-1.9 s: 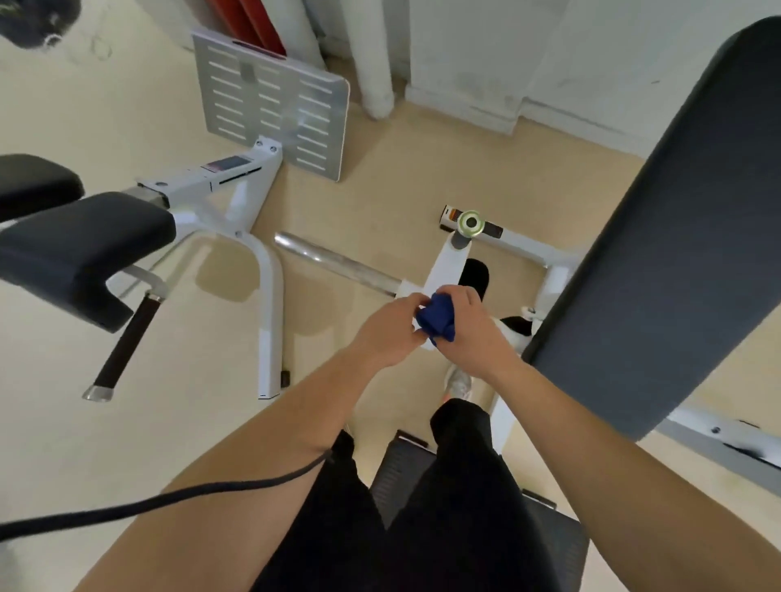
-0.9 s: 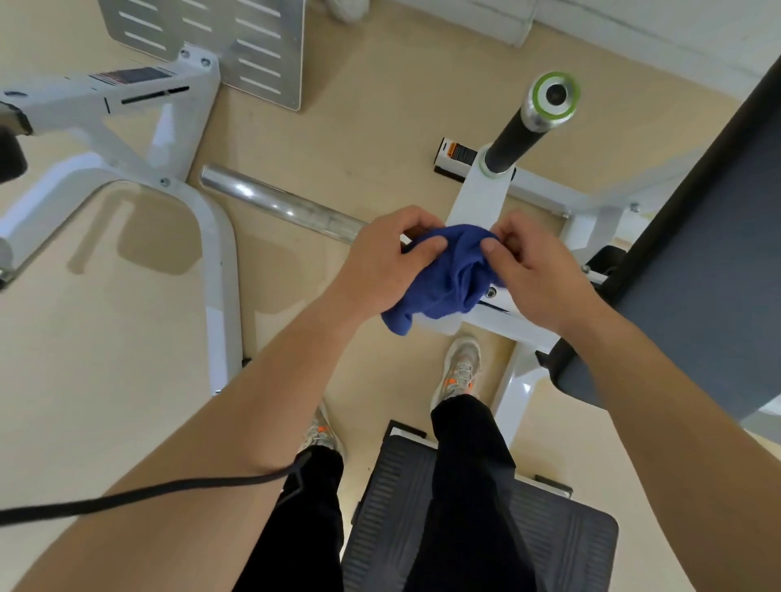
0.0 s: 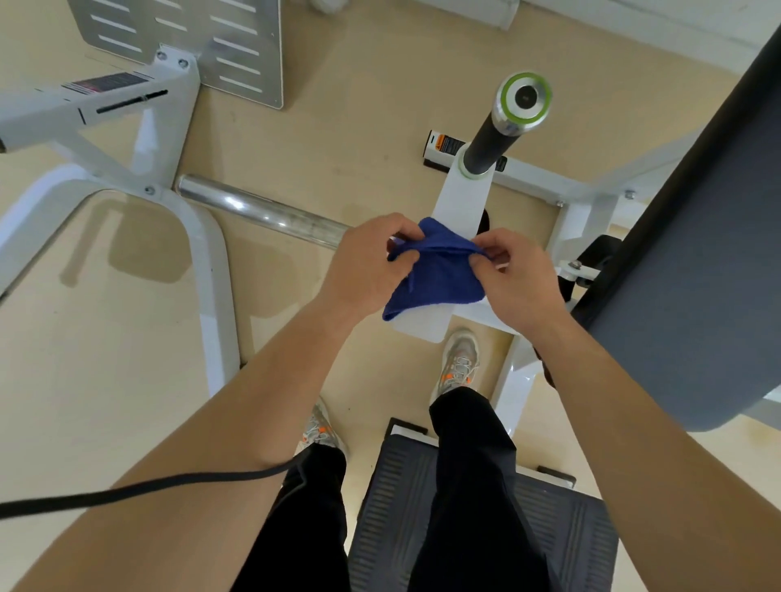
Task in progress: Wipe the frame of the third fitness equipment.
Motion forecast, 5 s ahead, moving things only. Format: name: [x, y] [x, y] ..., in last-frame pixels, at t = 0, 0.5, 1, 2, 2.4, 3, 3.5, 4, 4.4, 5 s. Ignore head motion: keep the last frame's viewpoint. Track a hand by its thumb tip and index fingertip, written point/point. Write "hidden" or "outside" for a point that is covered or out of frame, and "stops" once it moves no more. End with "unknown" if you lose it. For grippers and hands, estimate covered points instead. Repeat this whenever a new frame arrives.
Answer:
blue cleaning cloth: [436, 271] [461, 247] [463, 254] [456, 242] [461, 201] [438, 273] [462, 202] [429, 304] [458, 209] [433, 287]
left hand: [410, 253]/[420, 236] [409, 188]/[422, 184] [413, 247]/[397, 228] [375, 201]/[359, 175] [449, 203]/[444, 217] [427, 270]/[424, 279] [449, 202]/[441, 212] [416, 305]/[416, 279] [454, 192]/[445, 187] [421, 272]/[405, 272]
right hand: [480, 253]/[468, 248] [505, 212]/[500, 219] [489, 223]/[510, 245] [542, 219]/[570, 207] [467, 203]/[451, 221] [442, 284]/[439, 296] [467, 211]/[464, 223] [430, 323]/[436, 307] [469, 203]/[464, 216] [450, 271]/[458, 281]

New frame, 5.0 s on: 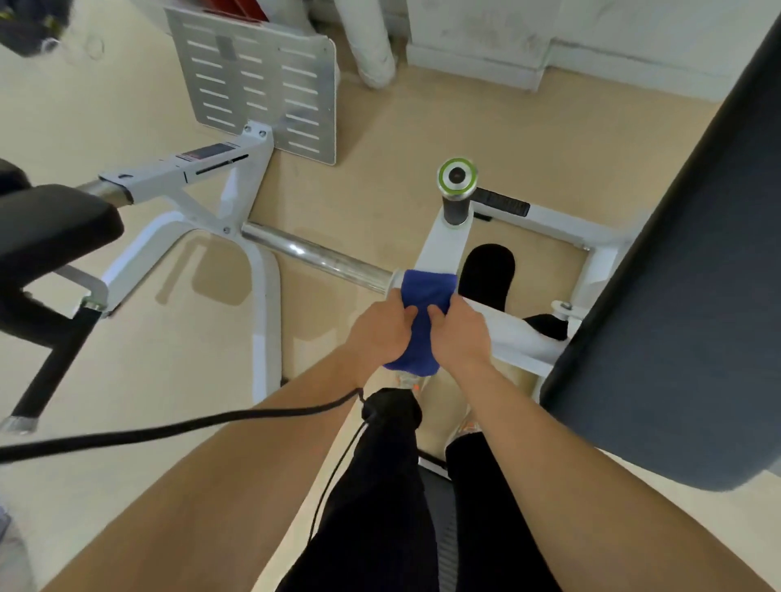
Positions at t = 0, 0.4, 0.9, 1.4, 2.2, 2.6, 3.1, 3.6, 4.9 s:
blue cleaning cloth: [423, 317] [434, 283] [437, 286] [508, 384] [466, 315] [487, 324] [474, 323] [463, 315] [493, 316]
left hand: [410, 303]/[399, 303] [425, 267]/[421, 269] [420, 263]/[414, 275] [471, 381]/[472, 383] [462, 327]/[475, 329] [486, 335]/[495, 334] [458, 332]/[477, 335] [444, 324]/[464, 324] [487, 314]/[493, 309]
right hand: [433, 303]/[443, 312] [445, 267]/[459, 280] [453, 281]/[462, 295] [527, 369]/[515, 350] [460, 298]/[464, 307] [486, 317]/[484, 315] [464, 301]/[475, 313] [458, 296]/[450, 296] [509, 320]/[501, 315]

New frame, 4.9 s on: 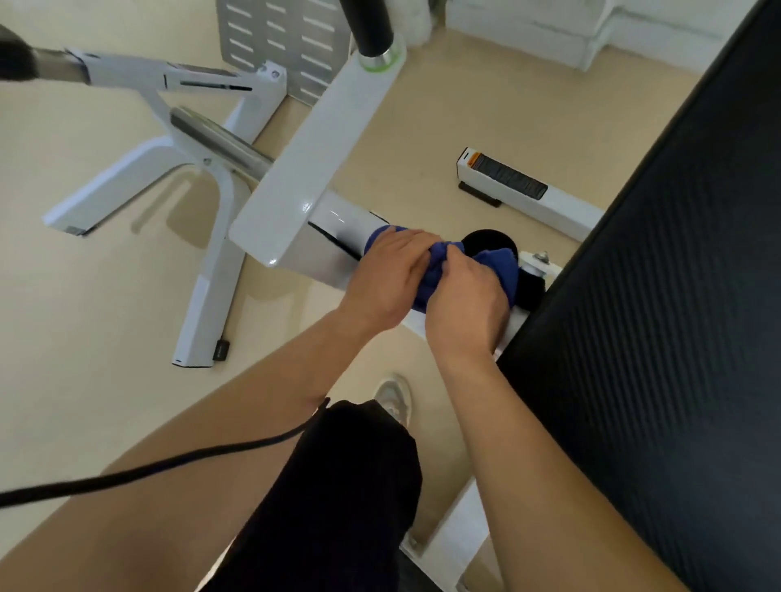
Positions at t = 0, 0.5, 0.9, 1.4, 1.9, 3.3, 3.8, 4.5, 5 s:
blue cleaning cloth: [437, 266] [438, 274] [443, 296] [445, 285] [440, 272] [304, 269] [296, 259] [306, 264] [350, 274]
left hand: [423, 253]/[438, 255] [423, 254]/[418, 284] [410, 307]/[428, 271] [418, 287]/[435, 257] [425, 251]/[429, 266] [281, 258]/[289, 252] [272, 248]/[282, 260] [281, 253]/[294, 263] [324, 270]/[335, 273]
right hand: [454, 270]/[448, 266] [453, 287]/[456, 272] [434, 338]/[454, 303] [450, 308]/[472, 282] [446, 281]/[452, 282] [318, 275]/[329, 233] [309, 253]/[313, 217] [306, 267]/[336, 223] [328, 304]/[353, 284]

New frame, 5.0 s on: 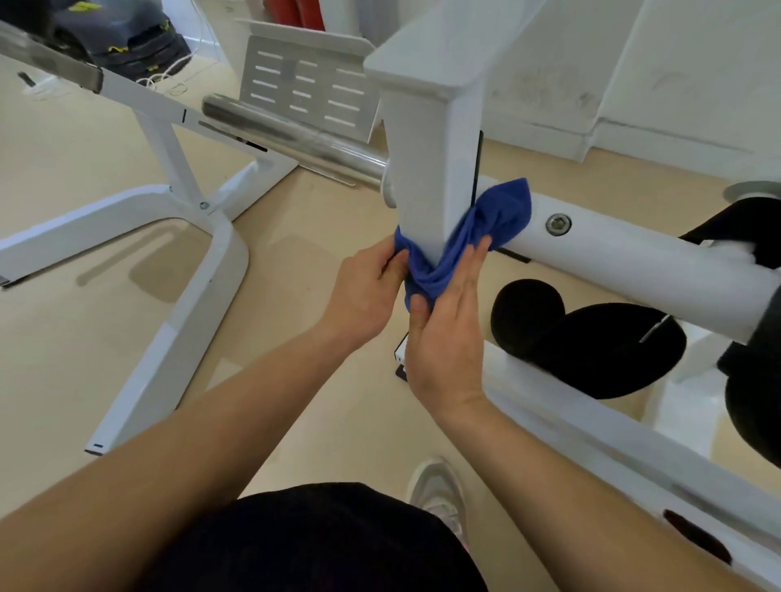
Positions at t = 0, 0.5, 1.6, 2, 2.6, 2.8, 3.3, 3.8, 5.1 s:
blue cleaning cloth: [454, 244] [442, 273] [441, 297] [438, 277] [435, 265] [436, 201] [438, 169] [431, 414] [575, 363]
left hand: [403, 252]/[413, 261] [406, 263]/[416, 277] [404, 291]/[406, 306] [406, 266]/[406, 285] [397, 239]/[403, 259] [389, 162]/[393, 196] [398, 156]/[405, 190] [417, 370]/[399, 386] [555, 354]/[540, 325]
right hand: [420, 286]/[484, 233] [443, 280]/[451, 261] [434, 302]/[444, 288] [433, 279]/[450, 274] [433, 263]/[468, 244] [426, 204]/[474, 171] [448, 157]/[475, 154] [455, 380]/[486, 412] [600, 357]/[611, 320]

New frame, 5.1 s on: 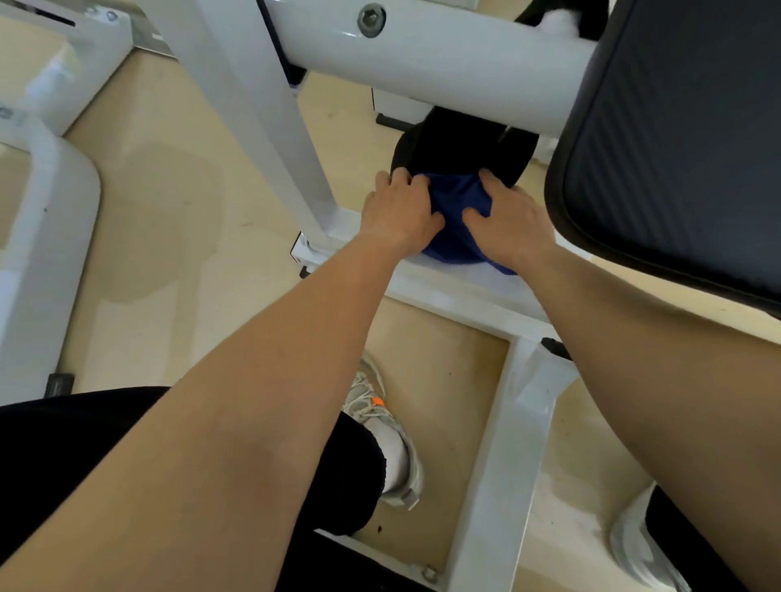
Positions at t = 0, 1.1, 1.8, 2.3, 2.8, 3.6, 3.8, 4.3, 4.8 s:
blue cleaning cloth: [455, 220] [420, 254] [461, 269] [422, 255] [519, 280] [526, 291] [522, 290] [613, 321] [553, 299]
left hand: [436, 214]/[421, 188] [406, 233]/[397, 230] [446, 251]/[437, 246] [405, 240]/[393, 230] [505, 287]/[498, 253] [503, 293]/[505, 253] [507, 294]/[509, 253] [599, 325]/[599, 283] [545, 293]/[534, 271]
right hand: [473, 206]/[483, 165] [431, 252]/[445, 247] [479, 264]/[494, 263] [440, 262]/[458, 246] [534, 305]/[557, 272] [544, 313]/[560, 278] [537, 309]/[551, 275] [632, 333]/[647, 303] [571, 309]/[587, 291]

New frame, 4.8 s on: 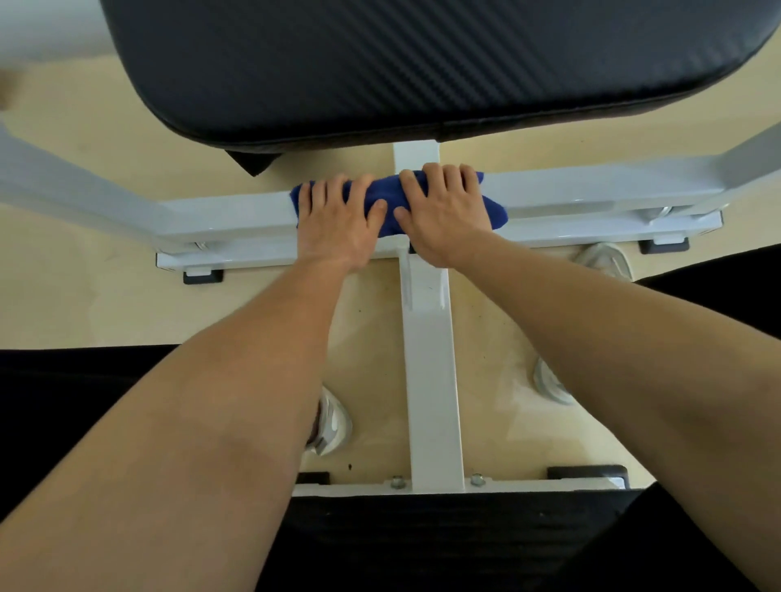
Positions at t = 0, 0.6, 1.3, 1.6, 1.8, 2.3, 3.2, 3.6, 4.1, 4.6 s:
blue cleaning cloth: [389, 204] [473, 194] [602, 187] [623, 183] [582, 182] [591, 188] [472, 201] [570, 191] [623, 177] [713, 193]
left hand: [376, 201]/[364, 184] [460, 200]/[442, 176] [591, 192]/[574, 161] [610, 194]/[608, 148] [567, 203]/[564, 155] [569, 204]/[572, 150] [448, 218]/[444, 167] [544, 207]/[552, 152] [586, 205]/[608, 157] [687, 171]/[673, 184]
right hand: [404, 206]/[418, 181] [487, 202]/[492, 167] [624, 189]/[631, 156] [642, 190]/[656, 156] [591, 204]/[608, 163] [614, 202]/[623, 153] [494, 211]/[492, 163] [586, 209]/[600, 159] [664, 208]/[656, 165] outside/[743, 166]

